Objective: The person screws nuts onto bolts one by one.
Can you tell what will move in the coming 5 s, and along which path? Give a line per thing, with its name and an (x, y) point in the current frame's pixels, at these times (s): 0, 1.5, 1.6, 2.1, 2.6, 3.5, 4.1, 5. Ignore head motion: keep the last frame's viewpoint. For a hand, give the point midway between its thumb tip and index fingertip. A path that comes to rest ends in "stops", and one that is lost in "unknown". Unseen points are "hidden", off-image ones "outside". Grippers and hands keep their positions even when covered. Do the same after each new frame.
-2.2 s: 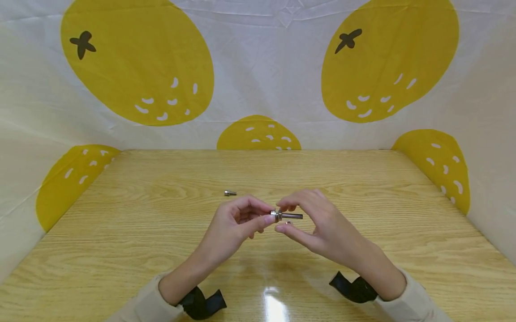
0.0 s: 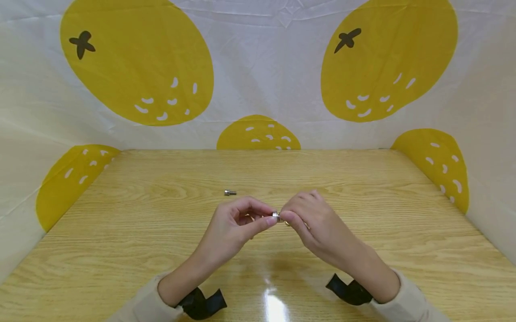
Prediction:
long silver bolt: (278, 217) (287, 215) (287, 216) (283, 215) (287, 214) (285, 213) (287, 214) (265, 193)
silver hex nut: (281, 217) (279, 215) (278, 216) (280, 215) (278, 214) (277, 212) (277, 213) (258, 193)
left hand: (274, 219) (273, 216) (273, 216) (274, 217) (272, 216) (272, 214) (273, 215) (253, 195)
right hand: (280, 221) (276, 220) (277, 220) (276, 219) (277, 220) (276, 218) (277, 219) (280, 204)

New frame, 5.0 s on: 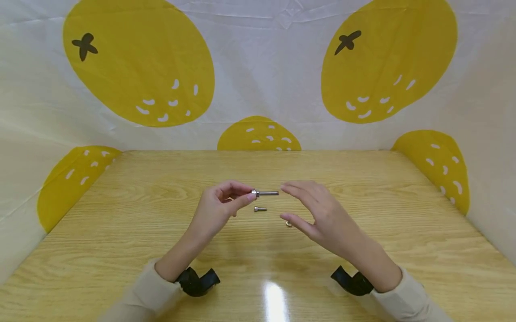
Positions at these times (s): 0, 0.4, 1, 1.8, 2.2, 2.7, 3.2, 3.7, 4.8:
long silver bolt: (265, 193) (240, 179) (230, 198) (229, 200) (229, 200) hidden hidden hidden hidden
silver hex nut: (258, 193) (235, 179) (226, 197) (224, 200) hidden hidden hidden hidden hidden
short silver bolt: (260, 209) (260, 209) (260, 209) (260, 209) (260, 209) (260, 209) (261, 210) (262, 206) (273, 183)
left hand: (253, 196) (231, 181) (222, 197) (218, 197) (233, 196) (255, 210) (255, 213) (256, 210) (265, 190)
right hand: (280, 205) (284, 205) (285, 205) (285, 205) (283, 206) (284, 206) (284, 206) (284, 205) (289, 219)

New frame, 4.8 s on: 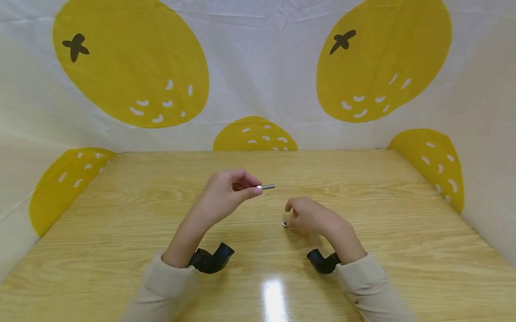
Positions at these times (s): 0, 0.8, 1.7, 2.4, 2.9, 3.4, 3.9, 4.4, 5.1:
short silver bolt: (266, 187) (265, 188) (261, 187) (265, 181) (268, 180) (269, 179) stops
silver hex nut: (285, 224) hidden (284, 192) (281, 182) (281, 181) (282, 181) stops
left hand: (260, 191) (261, 193) (258, 192) (262, 187) (265, 186) (266, 184) stops
right hand: (286, 220) (283, 228) (279, 196) (278, 183) (278, 183) (282, 183) stops

